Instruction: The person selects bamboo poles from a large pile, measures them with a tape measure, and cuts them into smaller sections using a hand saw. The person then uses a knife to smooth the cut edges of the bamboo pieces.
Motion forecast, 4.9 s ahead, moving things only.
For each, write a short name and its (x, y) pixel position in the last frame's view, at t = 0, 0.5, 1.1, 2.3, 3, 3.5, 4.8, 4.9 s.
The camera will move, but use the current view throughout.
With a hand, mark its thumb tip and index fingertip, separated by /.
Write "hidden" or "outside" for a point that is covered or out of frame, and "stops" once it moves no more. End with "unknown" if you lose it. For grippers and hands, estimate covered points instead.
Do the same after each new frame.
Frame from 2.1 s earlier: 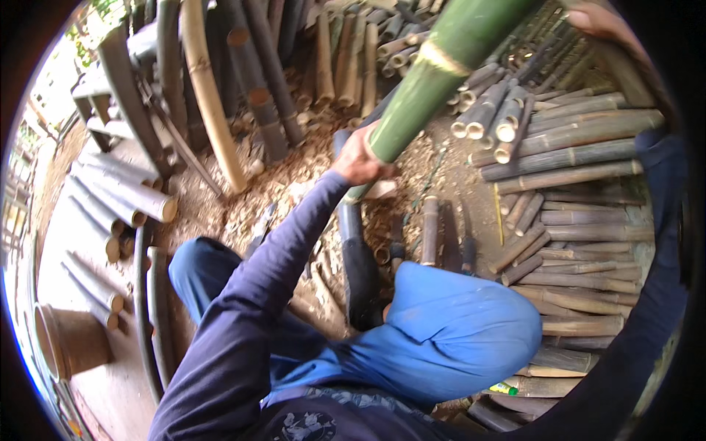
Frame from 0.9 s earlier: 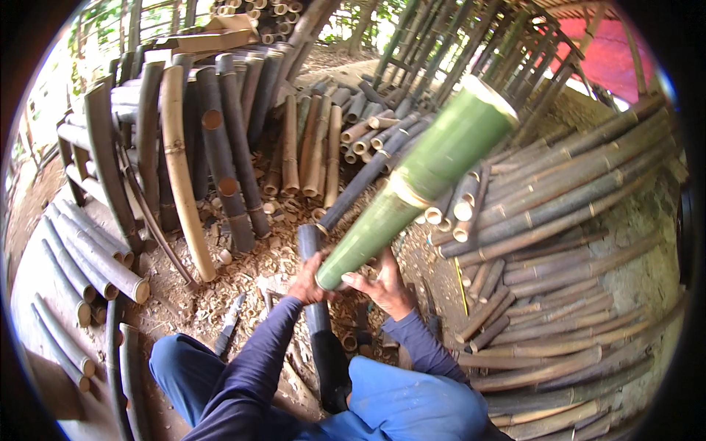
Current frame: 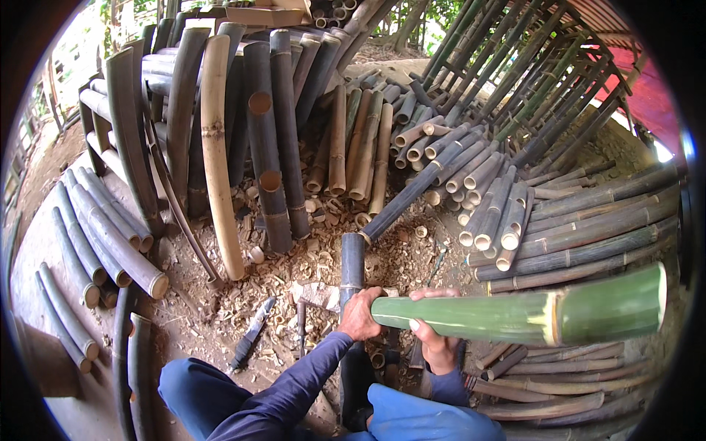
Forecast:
green bamboo pole: (507, 316) (503, 278) (428, 225) (417, 217) stops
dark bamboo tube with two holes: (352, 281) (352, 281) (352, 281) (352, 281) (351, 292) (350, 294) (340, 302) (344, 301)
short broad-bladed knife: (397, 349) (397, 349) (397, 349) (397, 349) (447, 366) (410, 297) (415, 309) (415, 309)
left hand: (384, 312)/(381, 296) (387, 309)/(384, 294) (425, 308)/(412, 277) (221, 322)/(198, 308) (363, 350)/(351, 318) (358, 364)/(362, 339) (333, 364)/(318, 360) (338, 371)/(317, 365)
right hand: (415, 313)/(433, 279) (423, 301)/(443, 266) (384, 343)/(395, 317) (385, 368)/(399, 352) (432, 369)/(447, 357) (400, 312)/(413, 297) (343, 345)/(352, 321) (344, 343)/(353, 319)

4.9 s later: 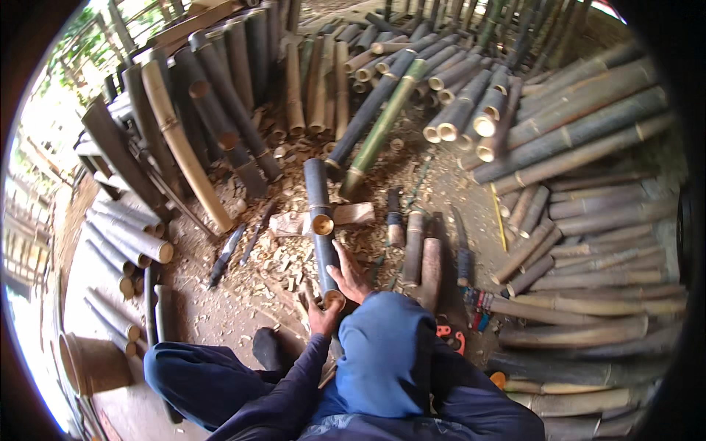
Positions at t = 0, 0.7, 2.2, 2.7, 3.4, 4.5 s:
dark bamboo tube with two holes: (321, 226) (202, 28) (328, 238) (336, 237) (328, 237) (312, 242)
pale wooden support block: (320, 219) (320, 219) (334, 224) stops
yellow measuring tape strip: (499, 218) (499, 218) (499, 218) (499, 218) (467, 207) (309, 260)
left hand: (337, 301)/(319, 298) (258, 157)/(222, 142) (274, 296)/(273, 274) (268, 291)/(260, 261) (285, 280)/(285, 267) (329, 259)/(340, 260)
right hand: (330, 268)/(337, 243) (393, 331)/(392, 320) (358, 272)/(377, 254) (394, 249)/(401, 241) (467, 248)/(464, 248) (369, 270)/(368, 269)

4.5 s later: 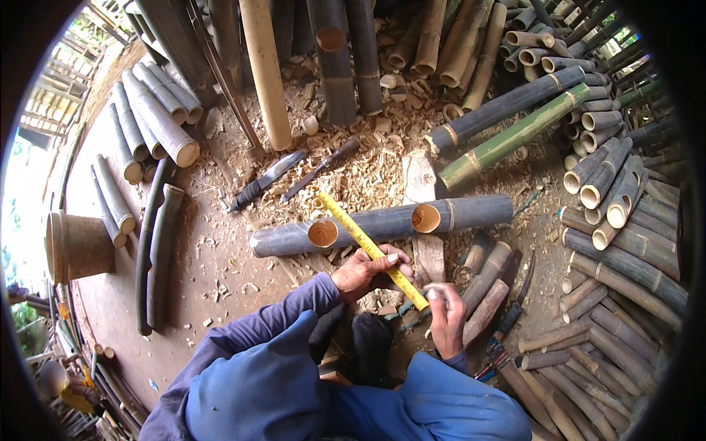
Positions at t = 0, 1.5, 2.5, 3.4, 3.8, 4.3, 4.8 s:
yellow measuring tape strip: (373, 250) (392, 219) stops
left hand: (397, 258)/(406, 262) (392, 227)/(388, 208) (389, 226)/(387, 208) (388, 227)/(386, 211) (384, 227)/(383, 210) (383, 228)/(381, 210) (389, 227)/(387, 208)
right hand: (432, 292)/(431, 287) (422, 234)/(415, 250) (358, 322)/(363, 324) stops

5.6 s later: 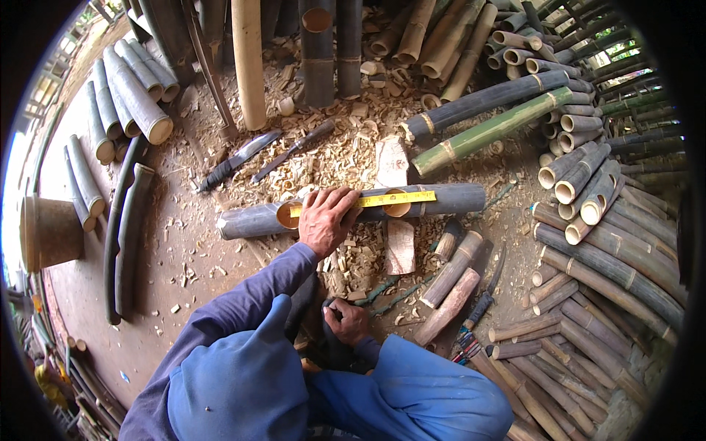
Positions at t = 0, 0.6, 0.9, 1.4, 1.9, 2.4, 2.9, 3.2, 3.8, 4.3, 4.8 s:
dark bamboo tube with two holes: (356, 209) (357, 206) (398, 186) (466, 135) (567, 146) (535, 154) stops
yellow measuring tape strip: (364, 203) (330, 151) stops
left hand: (359, 209)/(356, 193) (331, 232)/(328, 193) (336, 242)/(325, 202) (441, 230)/(437, 167) (327, 282)/(329, 280) (323, 276)/(324, 271) (316, 257)/(317, 253) (274, 172)/(273, 175) (391, 94)/(403, 84) (284, 68)/(290, 63) (326, 99)/(332, 94)
right hand: (326, 308)/(333, 310) (321, 310)/(325, 308) (314, 308)/(319, 290) (386, 282)/(416, 244) (574, 172)/(549, 143) (354, 301)/(338, 297) (366, 331)/(358, 323) (365, 326)/(362, 319) (416, 337)/(419, 331) (517, 402)/(511, 423) (519, 409)/(507, 430)

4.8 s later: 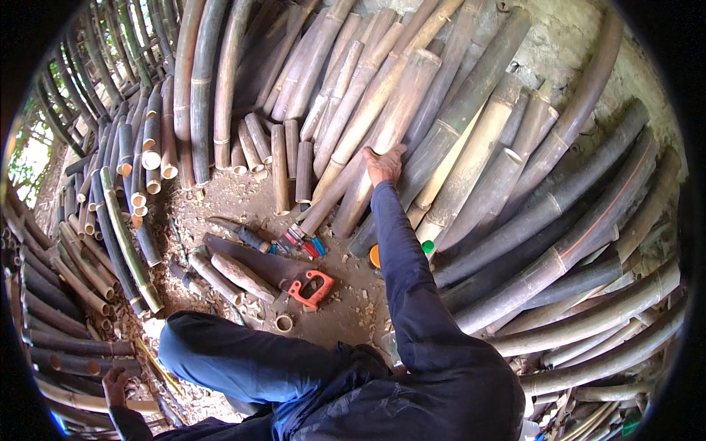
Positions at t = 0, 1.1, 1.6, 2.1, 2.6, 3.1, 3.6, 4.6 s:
left hand: (124, 373)/(123, 369) (122, 361)/(121, 357) (126, 368)/(125, 363) (139, 372)/(139, 367) (147, 381)/(145, 374) (147, 383)/(145, 377) (144, 386)/(144, 386) (147, 351)/(145, 342)
right hand: (364, 148)/(405, 146) (403, 151)/(434, 146) (394, 144)/(437, 155) (408, 151)/(438, 158) (411, 153)/(442, 152) (413, 153)/(438, 149) (414, 155)/(438, 152) (413, 153)/(437, 155)

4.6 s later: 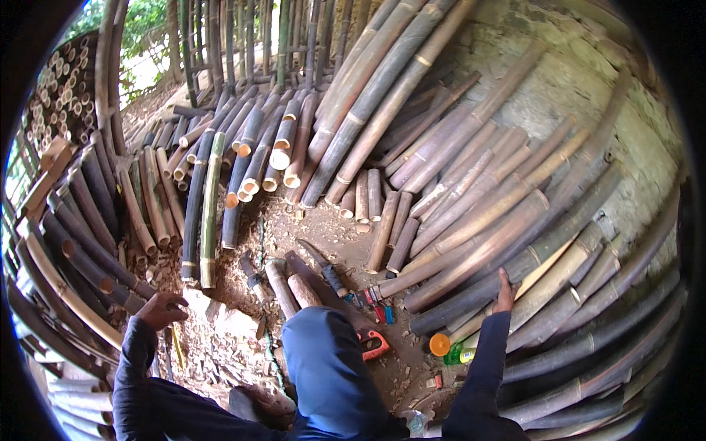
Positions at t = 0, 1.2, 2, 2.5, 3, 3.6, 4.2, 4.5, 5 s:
light tan bamboo section: hidden hidden hidden hidden (469, 187) (472, 190) (473, 187) (476, 194) (493, 155)
left hand: (185, 317)/(186, 308) (314, 303)/(295, 282) stops
right hand: (500, 269)/(514, 276) (430, 228)/(443, 218) (453, 205)/(457, 206) (450, 202)/(450, 199) (446, 202)/(445, 196) (449, 205)/(450, 196) (450, 199)/(449, 191) (453, 199)/(453, 194) (477, 163)/(472, 153)

